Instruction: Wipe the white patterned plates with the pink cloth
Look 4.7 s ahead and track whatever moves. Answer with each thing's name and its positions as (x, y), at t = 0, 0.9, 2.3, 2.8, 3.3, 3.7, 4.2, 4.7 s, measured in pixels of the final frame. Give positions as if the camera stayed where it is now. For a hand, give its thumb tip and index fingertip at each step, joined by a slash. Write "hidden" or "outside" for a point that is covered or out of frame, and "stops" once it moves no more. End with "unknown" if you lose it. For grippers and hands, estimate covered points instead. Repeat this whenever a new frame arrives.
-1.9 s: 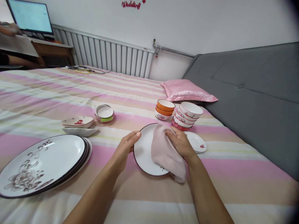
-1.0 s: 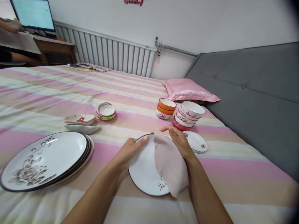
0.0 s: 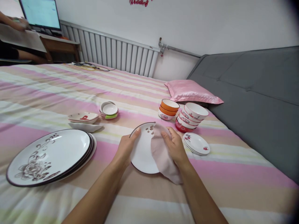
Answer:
white floral plate with dark rim: (149, 148) (141, 135) (155, 151) (145, 135) (147, 147) (149, 143) (148, 150) (146, 147)
pink cloth: (164, 154) (153, 149) hidden hidden (157, 130) (143, 143) (153, 132) (159, 152)
left hand: (142, 129)/(144, 136) (126, 127)/(130, 128) (146, 145)/(145, 132) (144, 134)/(136, 127) (151, 144)/(147, 135) (149, 147)/(153, 140) (152, 149)/(153, 140) (149, 141)/(145, 133)

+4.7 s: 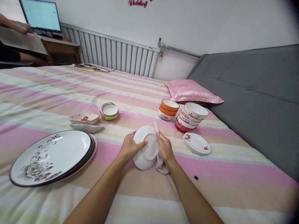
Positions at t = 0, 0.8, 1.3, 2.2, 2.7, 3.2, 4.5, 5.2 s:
white floral plate with dark rim: (145, 147) (138, 145) (139, 142) (138, 143) (142, 143) hidden (143, 142) (150, 141)
pink cloth: (159, 152) (158, 147) (156, 159) (164, 156) (164, 158) (160, 155) (157, 148) (187, 135)
left hand: (149, 142)/(145, 133) (126, 131)/(132, 132) (125, 132)/(133, 134) (128, 132)/(134, 132) (135, 131)/(140, 131) unknown
right hand: (158, 137)/(155, 128) (151, 156)/(150, 145) (122, 181)/(129, 151) (149, 146)/(147, 135) (147, 143)/(147, 129) (145, 159)/(135, 142) (148, 152)/(140, 140) (207, 126)/(204, 122)

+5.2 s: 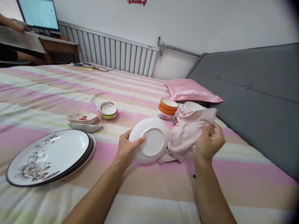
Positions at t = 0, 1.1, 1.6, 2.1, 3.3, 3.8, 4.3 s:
white floral plate with dark rim: (149, 141) (150, 159) (156, 154) (157, 154) (158, 152) (152, 153) (161, 147)
pink cloth: (186, 134) (143, 139) (171, 162) (172, 161) (170, 163) (170, 159) (169, 155)
left hand: (147, 138)/(143, 131) (153, 150)/(154, 143) (160, 155)/(160, 145) (159, 155)/(160, 144) (158, 153)/(158, 144) (155, 156)/(155, 157) (158, 155)/(157, 156)
right hand: (206, 125)/(204, 122) (149, 142)/(142, 135) (167, 131)/(163, 137) (172, 130)/(167, 138) (175, 130)/(173, 139) (157, 141)/(159, 149) (179, 132)/(175, 142)

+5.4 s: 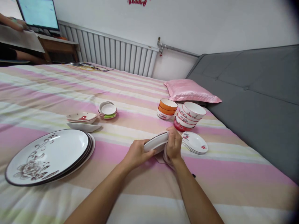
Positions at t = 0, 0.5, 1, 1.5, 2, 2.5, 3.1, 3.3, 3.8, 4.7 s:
white floral plate with dark rim: (156, 144) (155, 142) (150, 149) (155, 145) (156, 145) (149, 150) (154, 143) (155, 144) (152, 149) (156, 143)
left hand: (154, 151)/(154, 150) (153, 149)/(154, 143) (155, 153)/(152, 154) (154, 147)/(154, 143) (155, 150)/(155, 145) (154, 155)/(150, 157) (153, 147)/(152, 144) (154, 147)/(153, 143) (157, 154)/(151, 157) (156, 149)/(154, 144)
right hand: (172, 131)/(166, 136) (180, 129)/(169, 136) (155, 136)/(158, 143) (173, 130)/(166, 137) (175, 131)/(167, 137) (152, 140)/(153, 146) (172, 131)/(165, 137) (177, 131)/(168, 137) (159, 136)/(160, 144) (176, 130)/(168, 136)

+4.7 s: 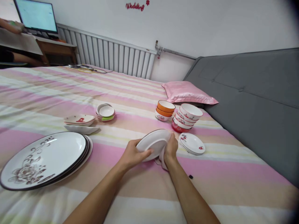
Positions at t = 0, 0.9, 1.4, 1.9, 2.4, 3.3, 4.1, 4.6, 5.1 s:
pink cloth: (162, 159) (162, 159) (163, 160) (163, 161) (165, 155) (163, 138) hidden hidden (162, 159)
left hand: (153, 150)/(152, 146) (153, 150)/(152, 148) (158, 157)/(156, 151) (154, 154)/(151, 155) (153, 153)/(151, 152) (154, 157)/(149, 159) (153, 158)/(152, 159) (154, 157)/(150, 160) (154, 153)/(151, 153)
right hand: (173, 132)/(166, 137) (171, 131)/(164, 137) (172, 131)/(170, 141) (169, 131)/(166, 139) (172, 131)/(165, 137) (165, 134)/(163, 142) (161, 136)/(159, 143) (159, 136)/(160, 143) (173, 132)/(168, 138)

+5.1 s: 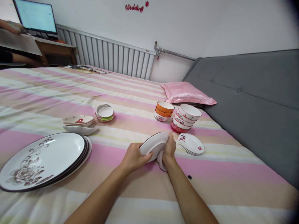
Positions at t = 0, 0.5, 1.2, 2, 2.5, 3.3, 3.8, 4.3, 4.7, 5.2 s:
white floral plate with dark rim: (154, 146) (146, 154) (153, 148) (143, 150) (151, 144) (142, 142) (138, 143) (125, 135) (117, 133) (76, 185)
pink cloth: (161, 159) (177, 160) (162, 159) (161, 158) (161, 157) (164, 154) (162, 152) (158, 139) (140, 157) (139, 154)
left hand: (152, 153)/(150, 153) (152, 158)/(151, 157) (153, 151)/(150, 151) (148, 153)/(148, 155) (151, 148)/(149, 146) (144, 140)/(140, 138) (140, 138)/(135, 137) (126, 130)/(120, 130) (119, 128)/(113, 127) (67, 185)/(61, 174)
right hand: (172, 132)/(167, 138) (149, 140)/(154, 148) (170, 131)/(166, 138) (145, 142)/(149, 145) (169, 131)/(162, 136) (158, 138)/(161, 125) (162, 149)/(160, 144) (168, 131)/(170, 119) (151, 143)/(154, 136) (136, 171)/(131, 163)

